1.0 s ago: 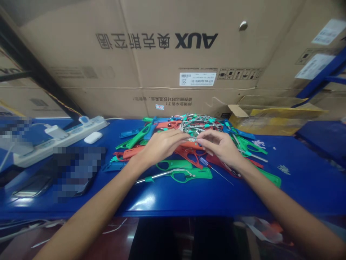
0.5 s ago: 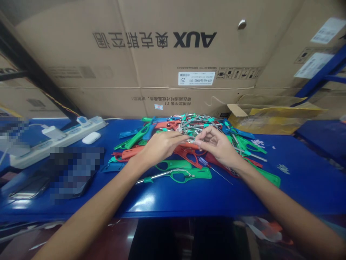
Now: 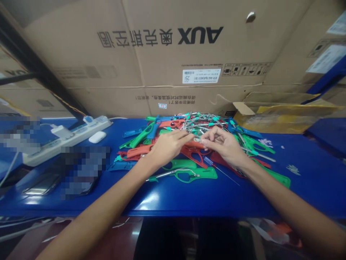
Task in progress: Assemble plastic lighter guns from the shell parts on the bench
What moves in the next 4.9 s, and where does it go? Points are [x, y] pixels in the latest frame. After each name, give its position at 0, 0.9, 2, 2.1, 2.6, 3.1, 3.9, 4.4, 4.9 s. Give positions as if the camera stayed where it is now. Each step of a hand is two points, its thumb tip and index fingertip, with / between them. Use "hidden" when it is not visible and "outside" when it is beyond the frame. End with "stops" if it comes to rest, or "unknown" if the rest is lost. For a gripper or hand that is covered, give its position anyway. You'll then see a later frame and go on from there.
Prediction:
clear plastic lighter gas tank: [202, 140] [202, 138] [207, 169] [209, 169] [204, 181] [206, 163] [213, 179] [213, 178] [210, 170]
metal nozzle tube with wires: [159, 176] [159, 176] [152, 179] [152, 179] [152, 179] [150, 182] [150, 181] [151, 180] [150, 185]
left hand: [183, 138]/[193, 137] [184, 138]/[194, 135] [176, 177]/[171, 175] [175, 175]/[169, 175] [173, 176]/[170, 176] [172, 179]/[169, 179] [171, 179]/[175, 172] [176, 182]/[178, 175] [186, 170]/[185, 173]
right hand: [202, 142]/[212, 143] [202, 141]/[203, 139] [204, 177]/[200, 177] [206, 179]/[202, 179] [200, 192]/[198, 190] [199, 171]/[195, 169] [214, 193]/[206, 190] [213, 192]/[204, 190] [207, 182]/[203, 182]

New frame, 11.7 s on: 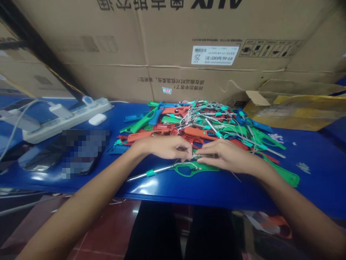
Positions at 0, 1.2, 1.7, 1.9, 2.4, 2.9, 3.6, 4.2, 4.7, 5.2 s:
clear plastic lighter gas tank: [205, 155] [204, 155] [203, 153] [204, 153] [202, 152] [201, 155] [206, 162] [205, 164] [208, 163] [214, 159]
metal nozzle tube with wires: [150, 173] [149, 173] [150, 172] [149, 172] [149, 172] [149, 171] [149, 168] [149, 169] [150, 166] [152, 166]
left hand: [191, 159]/[187, 163] [188, 158]/[185, 162] [188, 155]/[185, 160] [189, 155]/[186, 160] [191, 155]/[184, 160] [184, 159]/[184, 149] [170, 171]/[177, 165] [170, 171]/[176, 165] [169, 167]/[179, 163] [171, 167]/[179, 163]
right hand: [199, 161]/[199, 163] [196, 161]/[197, 163] [196, 157]/[193, 158] [196, 157]/[193, 157] [196, 156]/[193, 153] [196, 159]/[196, 156] [200, 164]/[200, 162] [200, 166]/[199, 162] [204, 164]/[201, 161] [210, 161]/[208, 159]

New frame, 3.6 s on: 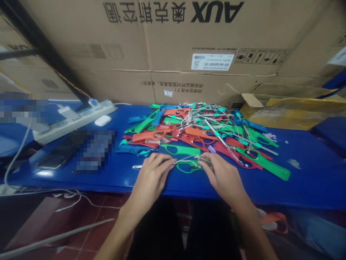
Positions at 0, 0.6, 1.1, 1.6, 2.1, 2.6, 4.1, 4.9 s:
clear plastic lighter gas tank: [205, 160] [205, 161] [208, 160] [213, 156] [215, 159] [207, 164] [205, 166] [203, 169]
metal nozzle tube with wires: [154, 165] [154, 165] [155, 163] [156, 163] [155, 166] [153, 170] [151, 173] [148, 172]
green lighter gun half shell: [197, 165] [197, 165] [197, 165] [197, 165] [197, 165] [197, 165] [197, 165] [196, 173]
left hand: [173, 167]/[179, 162] [173, 167]/[178, 162] [172, 164]/[181, 160] [173, 164]/[181, 160] [174, 165]/[181, 161] [173, 166]/[181, 161] [175, 171]/[176, 174] [174, 169]/[176, 169]
right hand: [200, 161]/[200, 159] [200, 162]/[199, 159] [204, 161]/[201, 158] [209, 158]/[207, 156] [210, 158]/[209, 156] [203, 165]/[200, 163] [200, 168]/[199, 165] [200, 171]/[198, 167]

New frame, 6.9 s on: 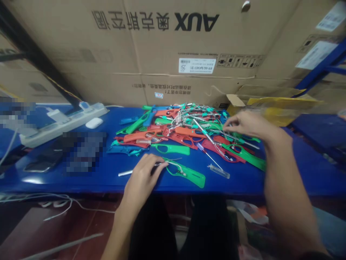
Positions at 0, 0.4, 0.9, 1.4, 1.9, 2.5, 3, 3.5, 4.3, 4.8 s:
metal nozzle tube with wires: [141, 169] [147, 164] [149, 161] [150, 167] [150, 168] [152, 167] [151, 168] [152, 169] [151, 171] [156, 171]
green lighter gun half shell: [186, 173] [189, 167] [192, 168] [194, 169] [191, 170] [197, 169] stops
small teal plastic trigger: hidden hidden hidden [205, 153] [181, 166] [185, 169] [183, 169] [186, 168] [187, 168] hidden
left hand: [168, 165]/[166, 165] [171, 156]/[168, 157] [175, 158]/[171, 157] [180, 167]/[177, 159] [179, 170]/[181, 167] [181, 169]/[181, 169] [180, 166]/[178, 166] [184, 165]/[182, 165] [185, 167]/[182, 167] [178, 174]/[177, 161]
right hand: [224, 130]/[224, 131] [228, 139]/[230, 138] unknown

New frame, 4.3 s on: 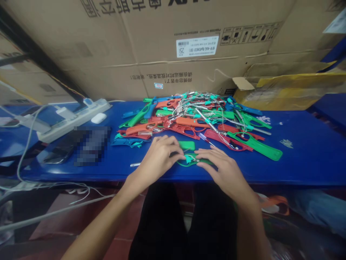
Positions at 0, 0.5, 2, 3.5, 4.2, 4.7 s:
metal nozzle tube with wires: [151, 161] [155, 161] [154, 154] [150, 160] stops
left hand: [185, 157]/[182, 157] [177, 163]/[176, 151] [181, 157]/[185, 155] [171, 160]/[177, 154] [168, 160]/[180, 156] [169, 161]/[180, 156]
right hand: [198, 162]/[193, 160] [205, 165]/[186, 159] [204, 164]/[186, 158] [221, 142]/[216, 134] [231, 154]/[233, 154] [214, 157]/[217, 153]

